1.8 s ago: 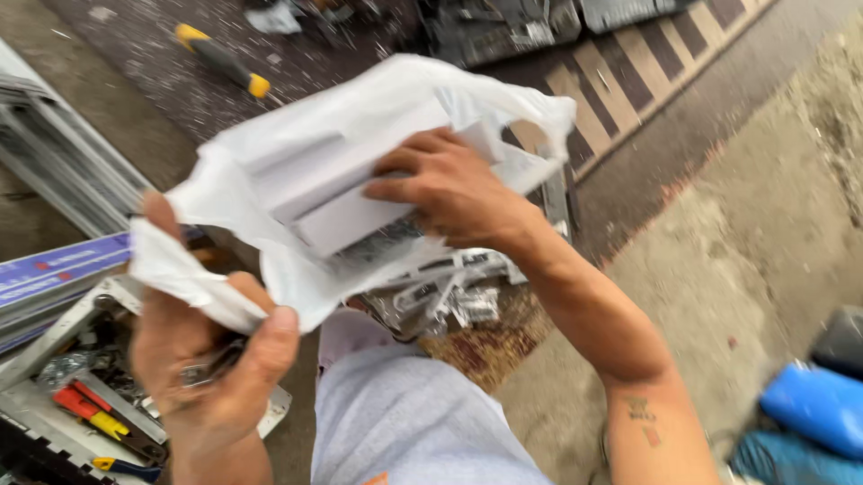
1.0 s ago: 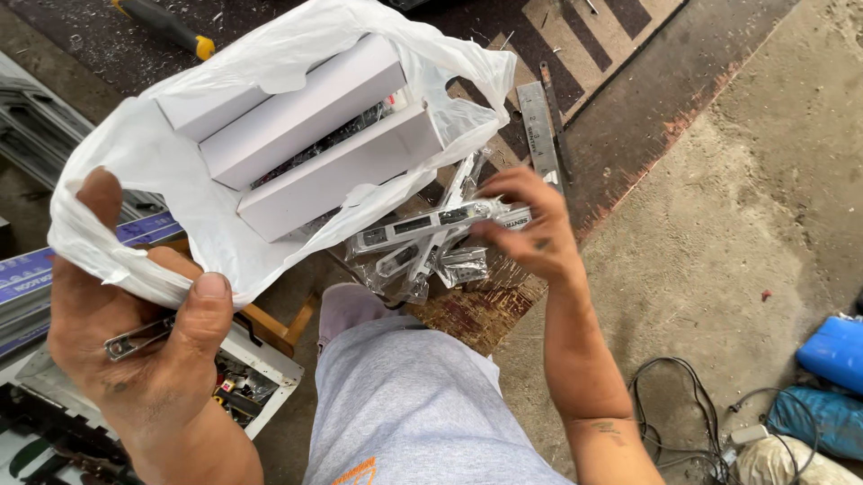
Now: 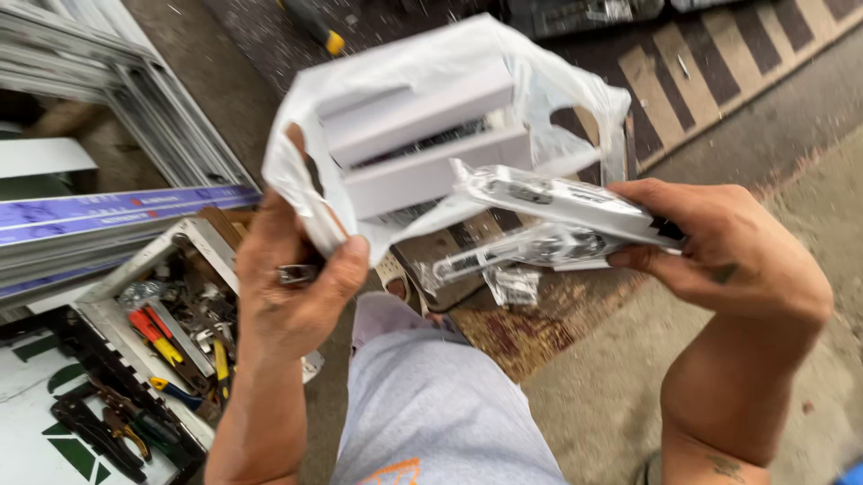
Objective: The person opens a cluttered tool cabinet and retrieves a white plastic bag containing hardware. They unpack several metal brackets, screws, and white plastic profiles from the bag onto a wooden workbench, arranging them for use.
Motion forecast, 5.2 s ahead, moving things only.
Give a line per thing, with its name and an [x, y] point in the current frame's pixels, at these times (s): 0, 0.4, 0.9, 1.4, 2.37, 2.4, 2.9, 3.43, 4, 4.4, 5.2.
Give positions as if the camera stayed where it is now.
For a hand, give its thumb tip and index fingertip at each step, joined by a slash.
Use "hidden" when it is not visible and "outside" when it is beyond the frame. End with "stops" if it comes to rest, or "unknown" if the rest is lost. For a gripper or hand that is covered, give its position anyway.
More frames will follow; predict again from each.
white plastic bag: [438, 135] [416, 168] [421, 156] [424, 160] [439, 135] [438, 136] [439, 150] [382, 178] stops
long white cardboard box: [434, 175] [434, 175] [434, 175] [434, 175] [454, 185] [456, 187] [539, 188] [569, 321] [386, 307] [372, 318] [353, 303]
pair of plastic-wrapped white window latches: [566, 206] [399, 142] [372, 118] stops
long plastic-wrapped white handle: hidden hidden hidden hidden hidden hidden hidden hidden hidden [425, 344] [395, 345]
small metal clip: [297, 273] [309, 291] [307, 290] [310, 291] [328, 290] [329, 292] [330, 304] hidden hidden hidden hidden
left hand: [365, 241]/[295, 146] [379, 278]/[316, 162] [373, 283]/[316, 168] [372, 280]/[318, 171] [396, 275]/[372, 204] [397, 276]/[376, 205] [391, 287]/[377, 226] [414, 334]/[439, 305] [313, 296]/[360, 278] [304, 313]/[349, 291] [285, 311]/[331, 289]
right hand: [608, 252]/[593, 194] [445, 156]/[442, 112] [531, 138]/[503, 72] [546, 95]/[545, 85] [534, 189]/[525, 156] [534, 193]/[525, 157] [617, 205]/[628, 160] [647, 350]/[688, 314] [474, 410]/[485, 346] [455, 415]/[458, 394] [571, 328]/[570, 325]

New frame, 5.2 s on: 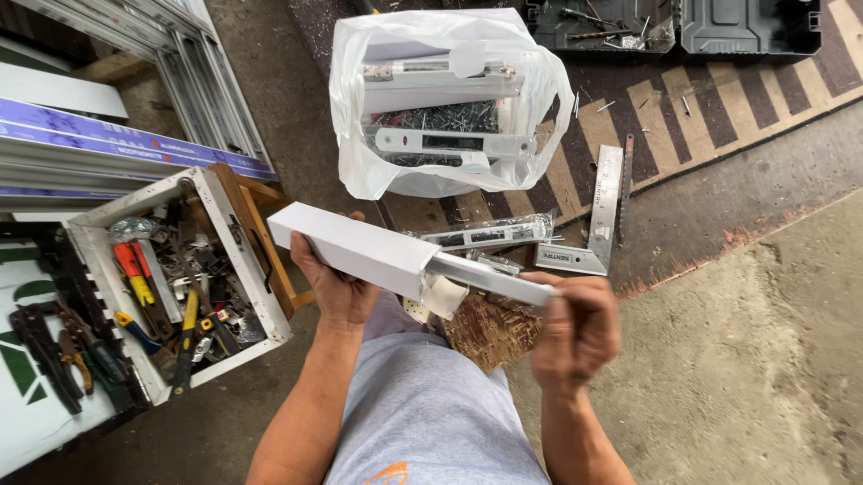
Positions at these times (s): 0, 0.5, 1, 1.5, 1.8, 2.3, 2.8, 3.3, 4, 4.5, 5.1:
long white cardboard box: [353, 251] [319, 259] [319, 259] [308, 267] [311, 277] [311, 271] [330, 270] [635, 224] [416, 117] stops
single plastic-wrapped white window latch: [488, 236] [488, 236] [488, 236] [488, 236] [488, 236] [488, 236] [488, 236] [488, 236] [452, 231] [450, 242] [433, 253]
flat white plastic strip: [492, 280] [528, 213] [484, 192] stops
small metal clip: hidden hidden hidden hidden hidden hidden hidden [275, 267] [307, 250] [361, 257] [351, 266]
left hand: [289, 234]/[339, 223] [265, 239]/[305, 221] [269, 235]/[311, 218] [248, 256]/[297, 236] [258, 267]/[298, 251] [263, 263]/[304, 246] [294, 268]/[324, 247] [328, 244]/[283, 188] [331, 217]/[325, 207] [399, 263]/[395, 227] [396, 274]/[395, 246]
right hand: [563, 297]/[562, 294] [611, 210]/[606, 213] [569, 198]/[572, 187] [402, 327]/[401, 294] [411, 314]/[401, 291] [415, 304]/[405, 290] [426, 321]/[421, 285] [704, 289]/[724, 274] [488, 236]/[463, 218] [503, 248]/[485, 238] [496, 256]/[475, 242]

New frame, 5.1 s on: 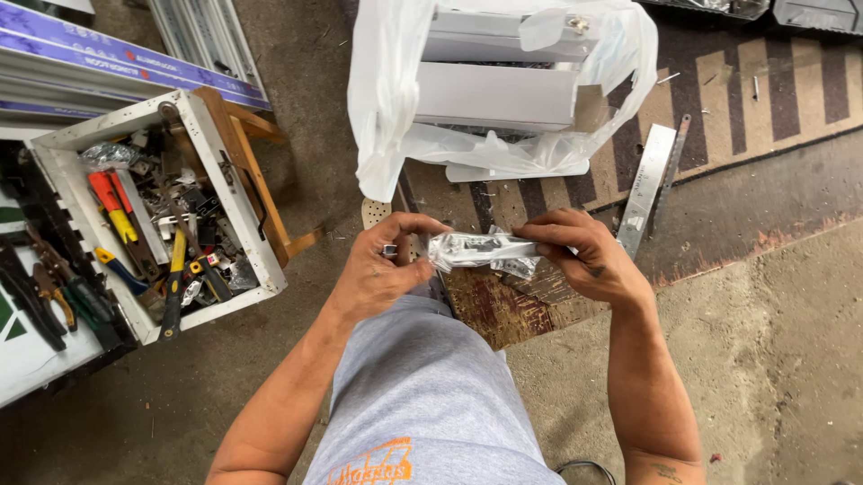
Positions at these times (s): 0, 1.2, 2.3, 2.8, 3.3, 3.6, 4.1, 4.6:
long white cardboard box: [495, 96] [555, 214] [518, 157] [496, 147] [493, 154] [513, 166] [513, 155] [463, 133]
single plastic-wrapped white window latch: [488, 249] hidden [682, 266] stops
long plastic-wrapped white handle: hidden [617, 282] [614, 241] [596, 238] [613, 257] [618, 265] [635, 285] [654, 297]
small metal clip: [388, 249] [496, 241] [499, 196] [482, 196] [484, 197] hidden hidden hidden
left hand: [437, 262]/[438, 231] [486, 187]/[516, 223] [537, 182]/[532, 185] [525, 194]/[514, 164] [530, 197]/[515, 162] [538, 209]/[529, 172] [548, 180]/[530, 154] [450, 125]/[473, 143]
right hand: [540, 247]/[519, 231] [567, 308]/[603, 304] [687, 281]/[667, 255] [673, 261]/[659, 243] [699, 274]/[677, 250] [706, 277]/[684, 251] [717, 277]/[695, 250] [732, 279]/[700, 251]

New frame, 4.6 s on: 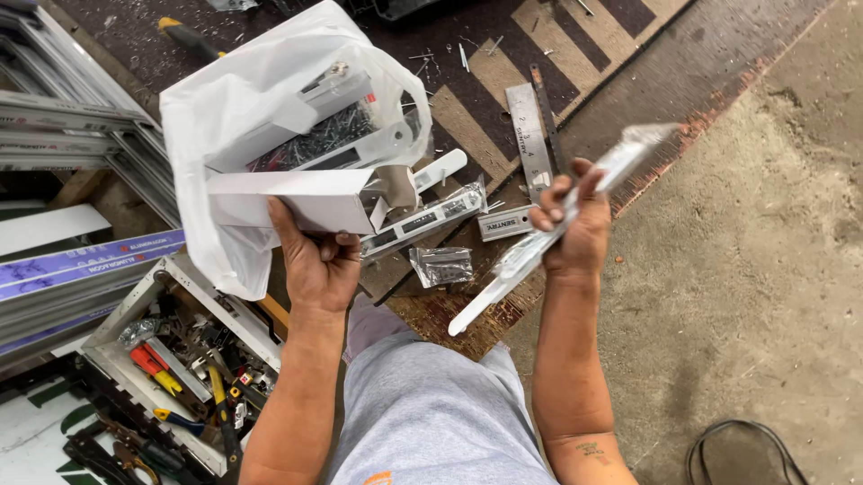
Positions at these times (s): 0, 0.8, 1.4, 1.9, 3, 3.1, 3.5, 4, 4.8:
long white cardboard box: [294, 201] [317, 216] [328, 218] [336, 224] [346, 217] [344, 213] [332, 215] [340, 221] [529, 172]
long plastic-wrapped white handle: [556, 229] [566, 189] [492, 224] [453, 238] hidden hidden hidden hidden hidden
left hand: [270, 205]/[310, 202] [297, 228]/[344, 223] [322, 232]/[365, 227] [330, 232]/[374, 231] [354, 229]/[385, 220] [357, 229]/[386, 218] [347, 224]/[372, 217] [365, 236]/[384, 220] [380, 291]/[327, 272]
right hand: [604, 173]/[573, 162] [626, 198]/[582, 160] [463, 226]/[456, 193] [479, 230]/[485, 204] [454, 250]/[467, 234] [450, 252]/[468, 238] [484, 246]/[489, 210] [469, 233]/[473, 209] [610, 192]/[622, 185]

